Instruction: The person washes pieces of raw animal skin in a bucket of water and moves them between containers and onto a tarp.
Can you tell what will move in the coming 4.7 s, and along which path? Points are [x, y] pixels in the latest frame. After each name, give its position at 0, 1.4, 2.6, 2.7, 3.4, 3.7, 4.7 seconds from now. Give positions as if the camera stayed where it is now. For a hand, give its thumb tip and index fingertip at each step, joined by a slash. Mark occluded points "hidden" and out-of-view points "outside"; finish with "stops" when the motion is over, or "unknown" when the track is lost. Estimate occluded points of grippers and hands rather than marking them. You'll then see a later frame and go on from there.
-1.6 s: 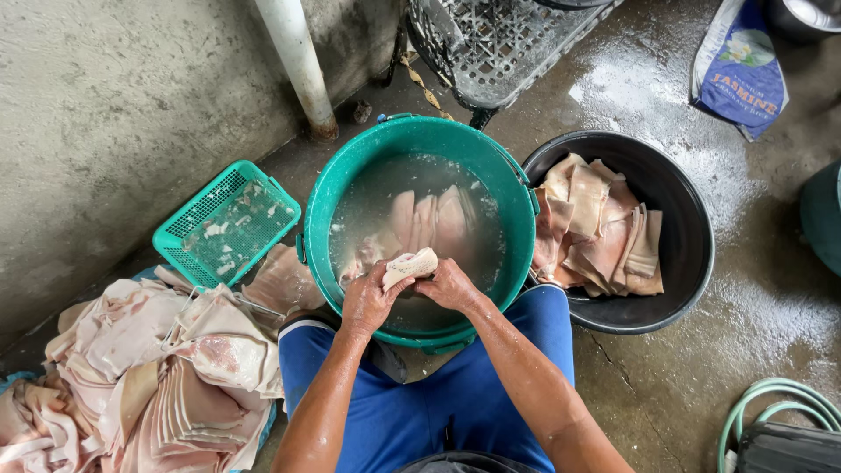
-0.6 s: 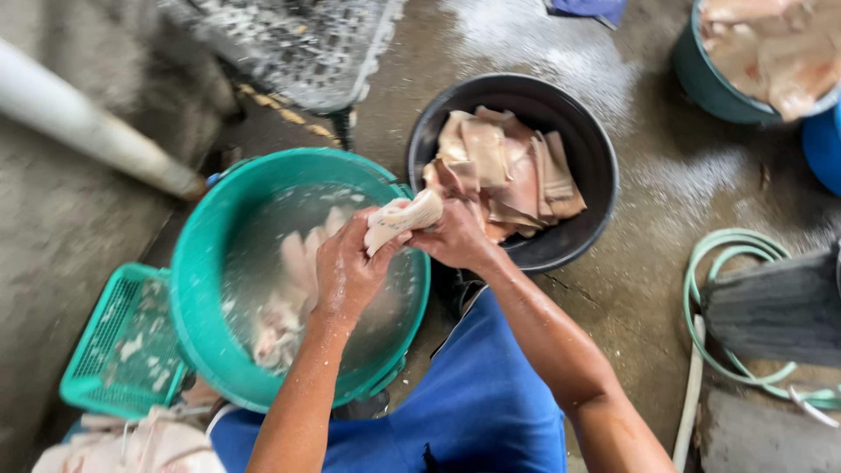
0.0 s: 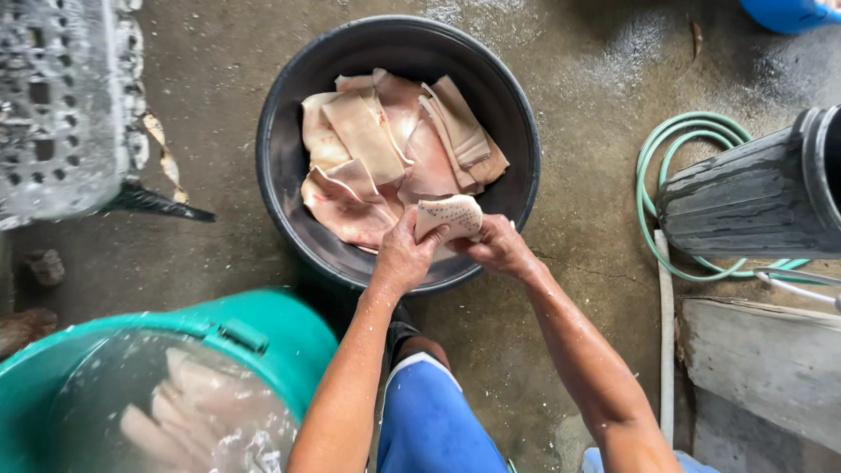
small folded piece of pale skin: [448, 219] [349, 272] stops
left hand: [445, 229]/[432, 214] [235, 368]/[196, 371] [218, 383]/[257, 370] [221, 378]/[260, 368] [218, 378]/[253, 362] [222, 400]/[180, 394] [202, 395]/[188, 389]
right hand: [454, 247]/[448, 230] [219, 378]/[210, 350] [259, 308]/[250, 274] [238, 341]/[239, 321] [251, 398]/[260, 388] [271, 381]/[264, 382] [199, 394]/[190, 387]

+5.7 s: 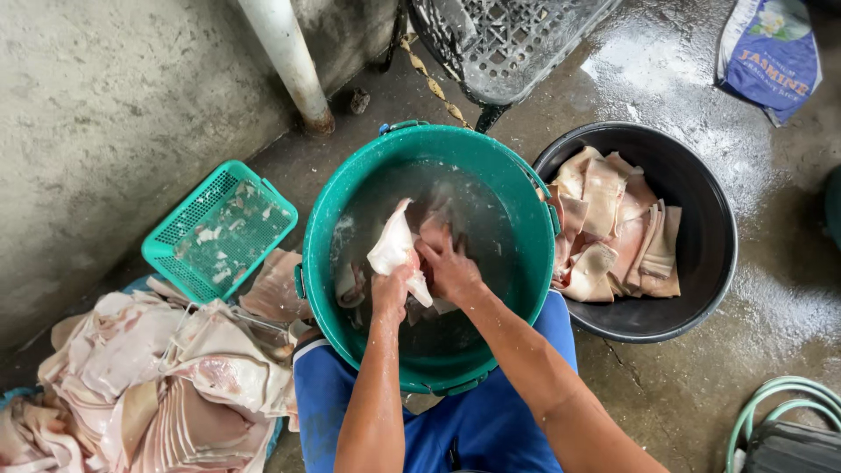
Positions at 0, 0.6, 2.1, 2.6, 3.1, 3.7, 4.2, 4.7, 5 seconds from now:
large skin sheet with red stamp: [397, 250] [427, 246] [415, 245] [403, 265] [397, 260] [386, 276] [419, 291] [440, 259] [427, 250]
left hand: [409, 268]/[409, 258] [463, 287]/[396, 263] [361, 290]/[349, 287] [384, 255]/[395, 253] [386, 272]/[350, 266] [375, 258]/[359, 250] [391, 278]/[367, 275] [419, 279]/[391, 253] [409, 270]/[384, 258]
right hand: [430, 281]/[419, 245] [468, 268]/[460, 221] [394, 299]/[382, 281] [417, 259]/[409, 245] [415, 266]/[418, 242] [422, 323]/[415, 310] [398, 251]/[397, 244] [460, 243]/[461, 242] [421, 272]/[414, 262]

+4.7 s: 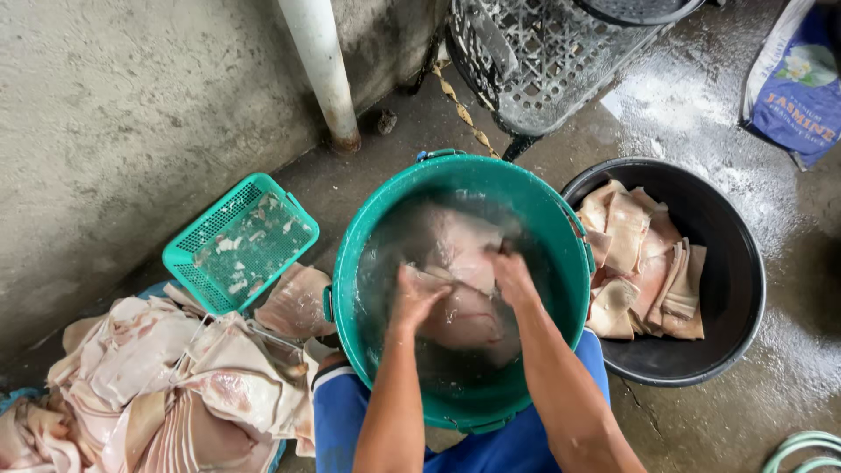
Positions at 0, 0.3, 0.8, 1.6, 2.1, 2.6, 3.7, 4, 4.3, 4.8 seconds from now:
large skin sheet with red stamp: [460, 269] [448, 260] [457, 249] [455, 238] [438, 277] [458, 248] [485, 250] [475, 257] [425, 250] [464, 254]
pinkish-white skin piece: hidden hidden hidden hidden hidden [402, 245] [415, 256] [418, 257] [399, 276] [429, 335]
left hand: [437, 287]/[411, 258] [429, 278]/[404, 263] [391, 272]/[392, 284] [420, 269]/[404, 261] [389, 258]/[419, 254] [412, 282]/[410, 279] [418, 272]/[422, 271] [423, 273]/[429, 268] [380, 268]/[408, 258] [404, 290]/[398, 301]
right hand: [482, 255]/[482, 254] [440, 281]/[434, 270] [420, 324]/[417, 300] [447, 268]/[462, 223] [429, 271]/[426, 247] [429, 259]/[430, 234] [511, 252]/[519, 236] [482, 237]/[483, 227] [419, 273]/[417, 256] [403, 302]/[402, 274]

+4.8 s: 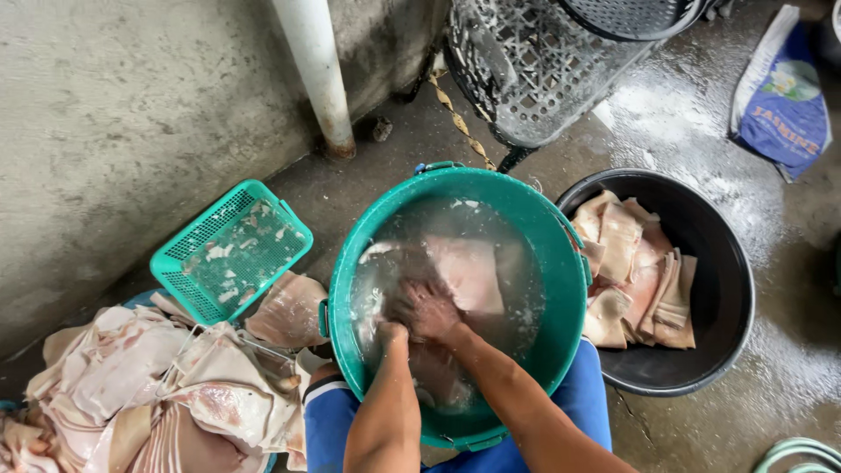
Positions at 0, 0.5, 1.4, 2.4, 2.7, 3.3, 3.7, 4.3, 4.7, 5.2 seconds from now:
large skin sheet with red stamp: [463, 273] [463, 273] [461, 264] [452, 277] [452, 277] [429, 300] [456, 254] [432, 263] [432, 259] [424, 265]
pinkish-white skin piece: [427, 355] [415, 253] [381, 270] [400, 333] [404, 343] hidden hidden hidden hidden hidden
left hand: [401, 309]/[394, 319] [429, 274]/[418, 262] [384, 285]/[360, 283] [375, 286]/[369, 293] [390, 302]/[391, 312] [379, 280]/[396, 282] [450, 259]/[414, 258] [432, 284]/[426, 293] [445, 281]/[442, 269] [433, 288]/[429, 279]
right hand: [401, 321]/[400, 293] [441, 271]/[426, 239] [475, 307]/[461, 276] [398, 353]/[402, 356] [388, 332]/[383, 316] [435, 302]/[425, 282] [489, 262]/[488, 258] [453, 262]/[452, 265] [469, 250]/[465, 248] [464, 268]/[457, 266]

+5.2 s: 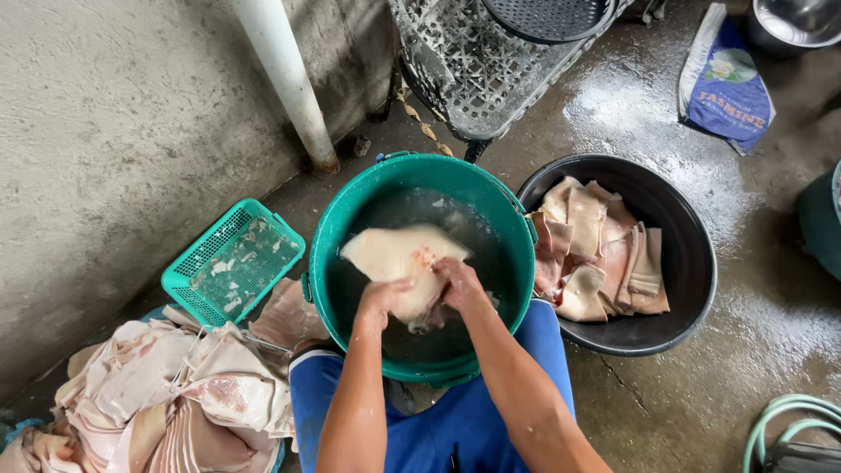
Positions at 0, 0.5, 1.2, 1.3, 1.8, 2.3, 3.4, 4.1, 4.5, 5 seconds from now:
large skin sheet with red stamp: [405, 263] [409, 259] [441, 291] [441, 290] [432, 291] [433, 280] [434, 287] stops
left hand: [411, 280]/[410, 274] [412, 258]/[408, 259] [417, 306]/[419, 296] [415, 321]/[413, 307] [412, 316]/[403, 294] [407, 312]/[404, 296] [402, 320]/[398, 304] stops
right hand: [438, 259]/[433, 258] [425, 253]/[427, 242] [469, 312]/[462, 292] [468, 317]/[462, 293] [456, 318]/[446, 294] [455, 315]/[448, 293] [453, 320]/[451, 304] stops

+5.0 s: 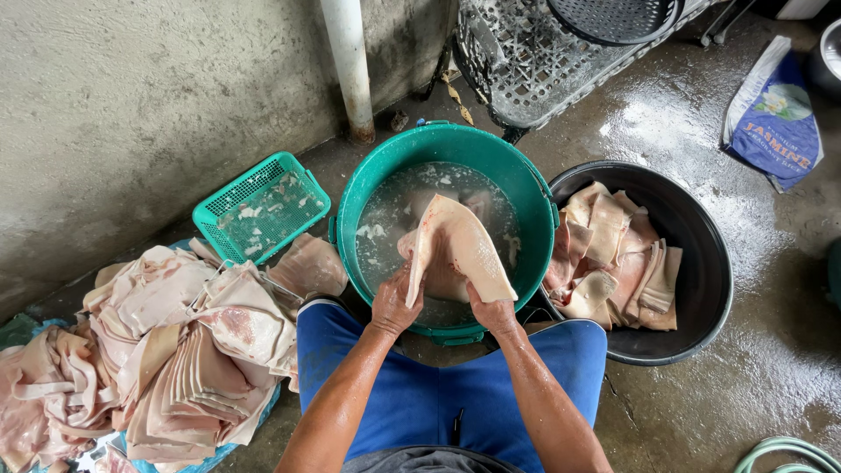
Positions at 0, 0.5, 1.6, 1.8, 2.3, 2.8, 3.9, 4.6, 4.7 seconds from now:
large skin sheet with red stamp: [456, 248] [455, 248] [470, 229] [463, 237] [468, 241] [617, 246] [585, 312] stops
left hand: [420, 279]/[417, 253] [419, 278]/[416, 256] [439, 247]/[439, 239] [437, 254]/[434, 251] [448, 251]/[446, 236] [594, 252]/[589, 228] [584, 322]/[553, 290] [442, 304]/[432, 277] [382, 326]/[361, 298]
right hand: [469, 281]/[469, 266] [468, 282]/[467, 268] [488, 267]/[489, 252] [487, 273]/[485, 255] [487, 278]/[488, 262] [638, 298]/[649, 280] [623, 335]/[637, 324] [450, 302]/[444, 280] [405, 317]/[396, 292]

